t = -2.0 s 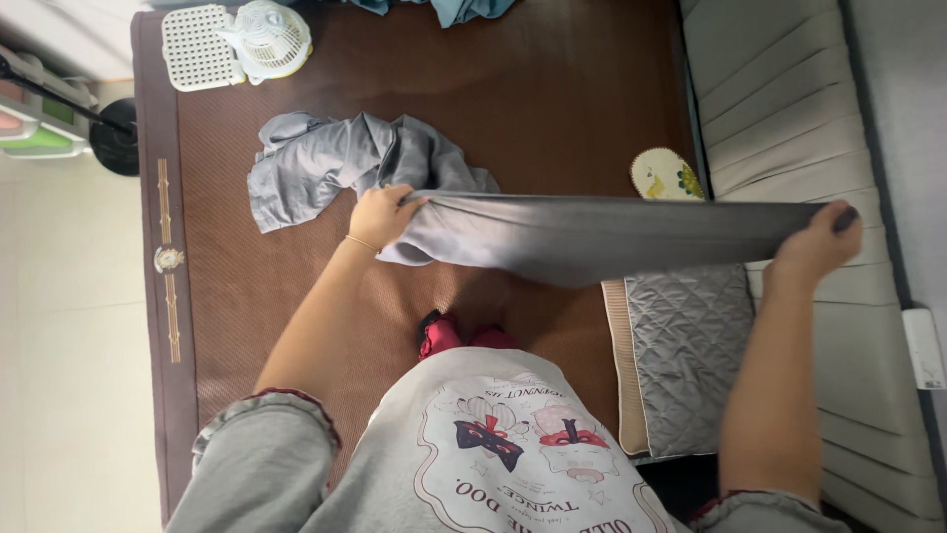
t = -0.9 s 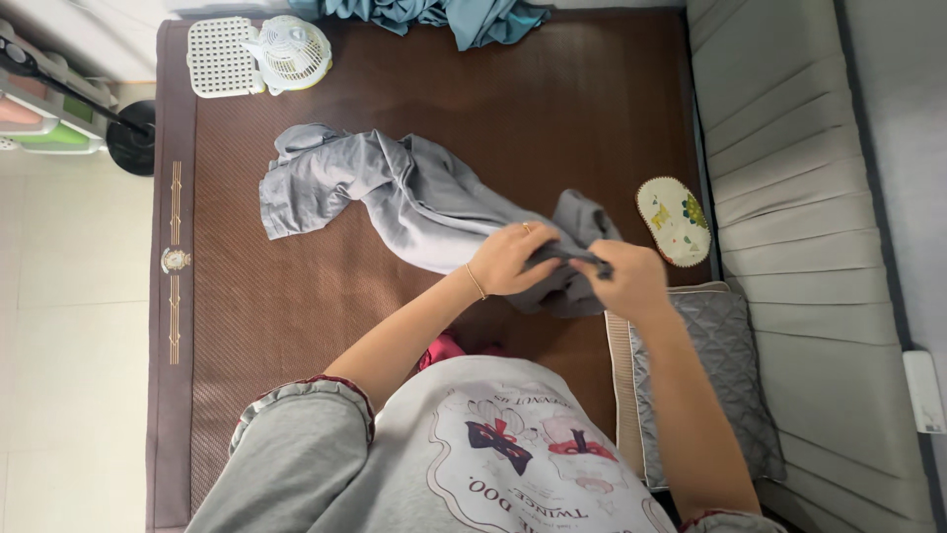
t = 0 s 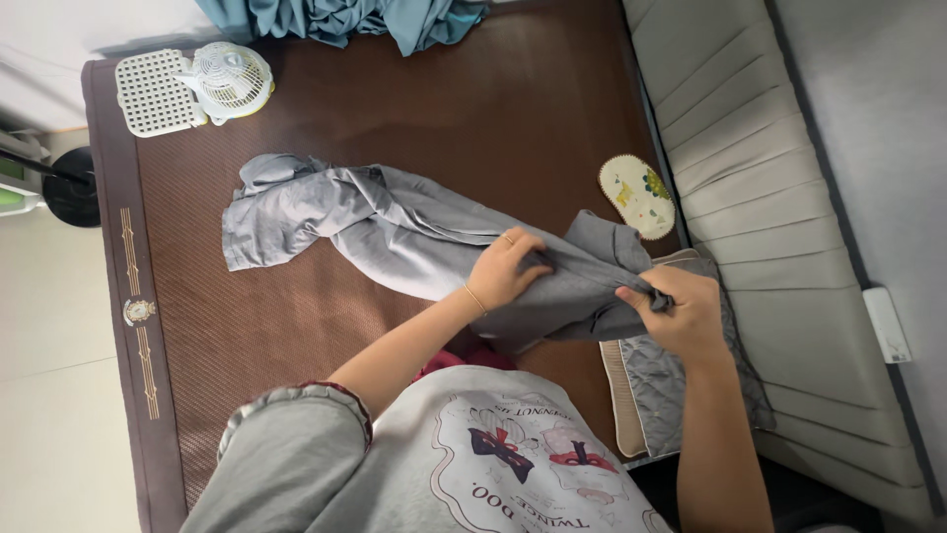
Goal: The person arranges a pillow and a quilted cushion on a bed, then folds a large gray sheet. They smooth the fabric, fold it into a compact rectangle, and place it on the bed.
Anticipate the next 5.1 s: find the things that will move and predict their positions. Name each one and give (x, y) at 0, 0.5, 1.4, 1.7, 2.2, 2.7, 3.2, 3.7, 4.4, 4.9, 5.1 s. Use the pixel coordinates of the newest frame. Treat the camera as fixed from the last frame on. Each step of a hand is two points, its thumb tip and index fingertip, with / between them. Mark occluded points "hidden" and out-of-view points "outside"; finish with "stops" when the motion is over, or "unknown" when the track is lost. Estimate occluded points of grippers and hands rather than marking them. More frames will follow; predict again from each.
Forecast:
large gray sheet: (444, 244) (438, 240) (423, 257) (421, 256) (415, 249) (440, 246) (448, 242) (472, 239) (450, 242) (451, 250) (450, 253)
left hand: (550, 267)/(543, 243) (499, 253)/(495, 239) (458, 330)/(452, 329) (448, 325)/(444, 318) (492, 289)/(484, 252) (498, 278)/(508, 250) (507, 259)/(505, 240) (437, 127)/(438, 119) (467, 281)/(468, 270) (435, 272)/(437, 251) (454, 281)/(455, 263)
right hand: (617, 290)/(643, 290) (599, 291)/(623, 289) (592, 270)/(608, 265) (583, 272)/(598, 266) (569, 301)/(584, 295) (619, 313)/(641, 305) (592, 300)/(614, 295) (637, 285)/(654, 282) (637, 288)/(651, 278) (617, 281)/(631, 281) (608, 272)/(619, 269)

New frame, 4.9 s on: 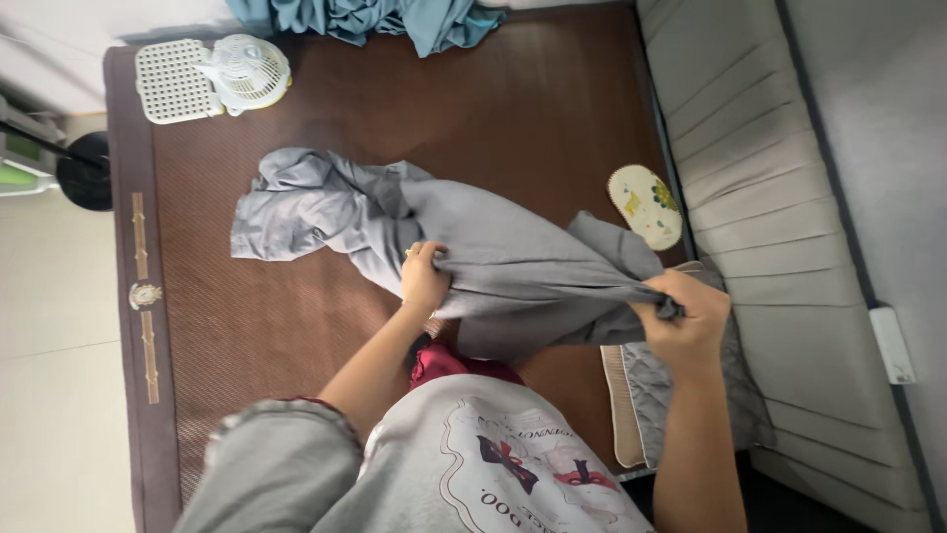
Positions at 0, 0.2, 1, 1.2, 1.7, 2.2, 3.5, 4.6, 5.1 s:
large gray sheet: (462, 252) (459, 254) (516, 275) (527, 284) (520, 278) (502, 163) (457, 231) (379, 245) (373, 247)
left hand: (441, 272)/(444, 251) (458, 281)/(459, 263) (457, 276)/(450, 254) (438, 276)/(440, 257) (387, 255)/(383, 246) (222, 57)/(217, 44) (282, 205)/(289, 219) (463, 217)/(445, 240) (465, 226)/(444, 247)
right hand: (630, 290)/(643, 291) (622, 281)/(633, 279) (787, 315)/(805, 320) (823, 321)/(831, 330) (772, 271)/(783, 274) (810, 173)/(821, 179) (702, 228)/(699, 247) (488, 274)/(498, 256) (465, 273)/(477, 267)

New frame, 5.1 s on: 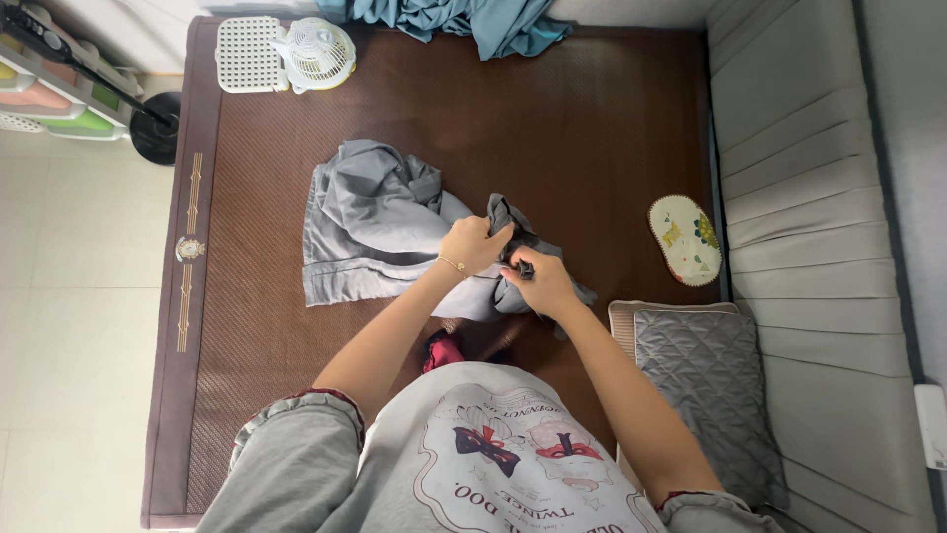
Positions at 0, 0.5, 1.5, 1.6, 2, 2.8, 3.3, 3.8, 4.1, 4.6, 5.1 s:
large gray sheet: (417, 234) (450, 241) (416, 233) (415, 233) (415, 230) (422, 238) (419, 241) (420, 237) (429, 240) (481, 279) (467, 267)
left hand: (511, 226)/(487, 244) (445, 207)/(427, 224) (478, 261)/(454, 251) (482, 269)/(457, 258) (496, 259)/(489, 250) (495, 244)/(490, 258) (495, 246)/(493, 258) (489, 258)/(498, 247) (505, 283)/(515, 264) (461, 199)/(460, 196) (378, 263)/(378, 248)
right hand: (503, 273)/(516, 269) (589, 284)/(602, 259) (503, 306)/(509, 297) (509, 311)/(511, 295) (499, 287)/(501, 282) (517, 293)/(524, 271) (519, 272)/(517, 257) (524, 276)/(533, 265) (533, 301)/(545, 298) (616, 342)/(624, 337) (603, 278)/(610, 285)

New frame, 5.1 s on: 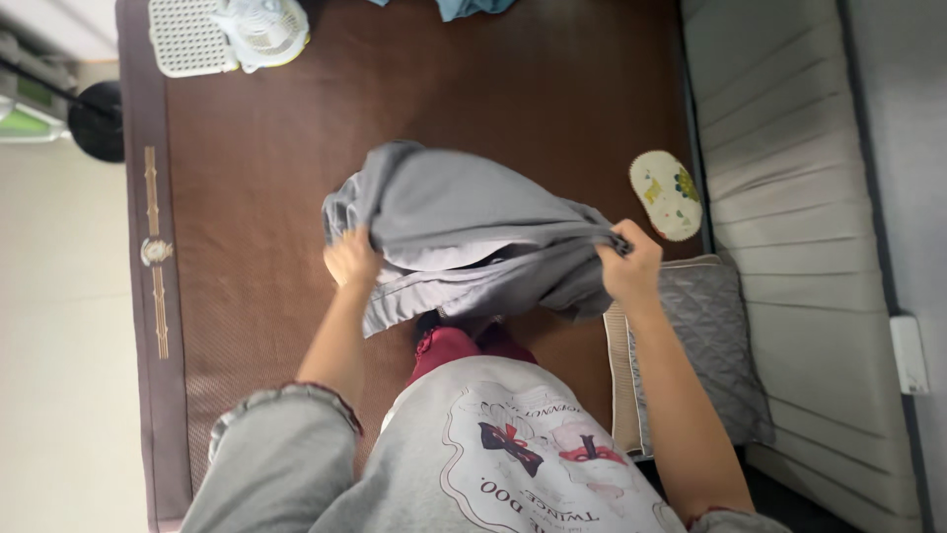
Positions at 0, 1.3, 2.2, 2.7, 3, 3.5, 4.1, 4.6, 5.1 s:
large gray sheet: (462, 240) (443, 249) (444, 255) (471, 251) (496, 260) (492, 217) (489, 238) (506, 243) (508, 240)
left hand: (366, 245)/(364, 229) (509, 267)/(499, 255) (453, 249)/(436, 237) (464, 227)/(459, 220) (485, 249)/(483, 236) (367, 60)/(351, 43) (421, 233)/(419, 246) (472, 296)/(443, 263) (441, 289)/(436, 269)
right hand: (602, 239)/(610, 244) (556, 222)/(565, 225) (551, 218)/(562, 223) (597, 258)/(611, 255) (650, 256)/(663, 255) (702, 198)/(714, 204) (652, 177)/(662, 193) (667, 177)/(676, 190) (665, 199)/(670, 207)

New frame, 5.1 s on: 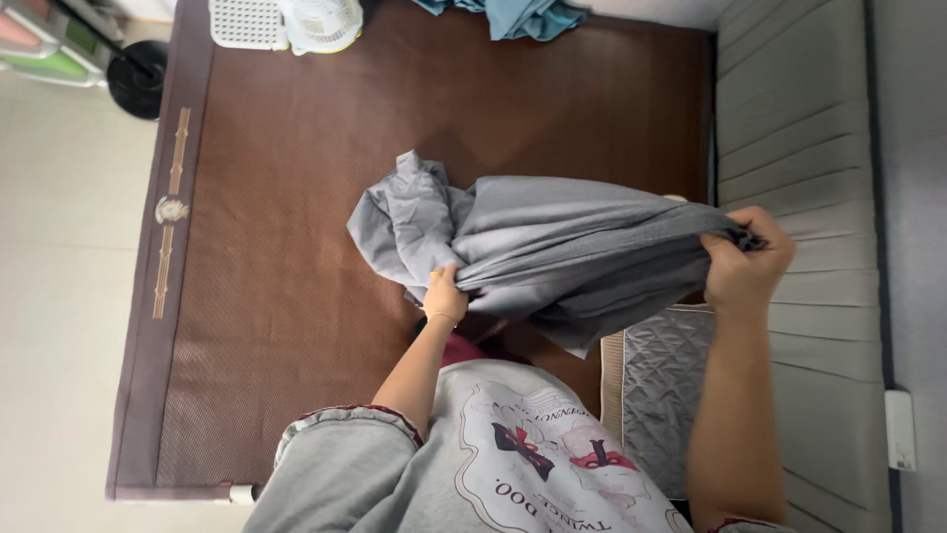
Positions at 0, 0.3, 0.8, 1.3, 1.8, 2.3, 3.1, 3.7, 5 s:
large gray sheet: (540, 249) (555, 253) (559, 261) (505, 278) (530, 269) (551, 261) (575, 252) (569, 241) (574, 240)
left hand: (460, 288)/(458, 268) (436, 253)/(432, 233) (501, 193)/(511, 180) (563, 241)/(559, 219) (509, 228)/(513, 212) (519, 219)/(499, 184) (436, 247)/(433, 234) (586, 279)/(585, 258) (589, 292)/(593, 281)
right hand: (708, 231)/(712, 238) (757, 241)/(761, 246) (723, 262)/(746, 253) (559, 243)/(561, 231) (637, 236)/(628, 226) (670, 225)/(666, 216) (710, 217)/(705, 197) (694, 205)/(689, 183) (692, 213)/(680, 186)

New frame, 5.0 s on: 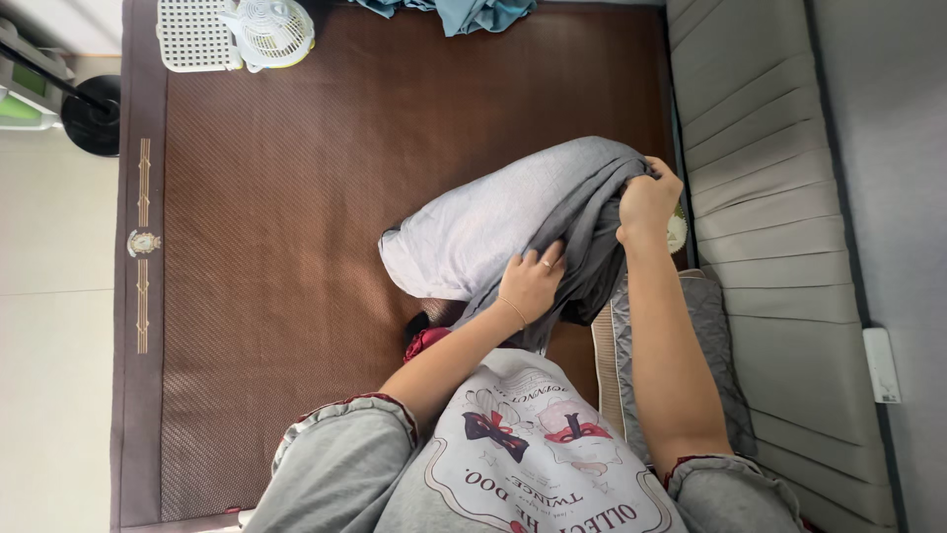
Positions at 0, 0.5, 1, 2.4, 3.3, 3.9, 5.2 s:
large gray sheet: (533, 230) (532, 238) (527, 231) (540, 208) (495, 267) (508, 249) (511, 254)
left hand: (555, 279)/(558, 267) (511, 265)/(503, 260) (497, 258)/(499, 252) (441, 204)/(445, 216) (533, 192)/(531, 196) (458, 233)/(453, 235) (555, 239)/(551, 208)
right hand: (638, 190)/(623, 165) (637, 190)/(628, 168) (634, 193)/(623, 168) (688, 97)/(728, 65) (522, 224)/(523, 218) (560, 193)/(560, 193) (579, 221)/(573, 208)

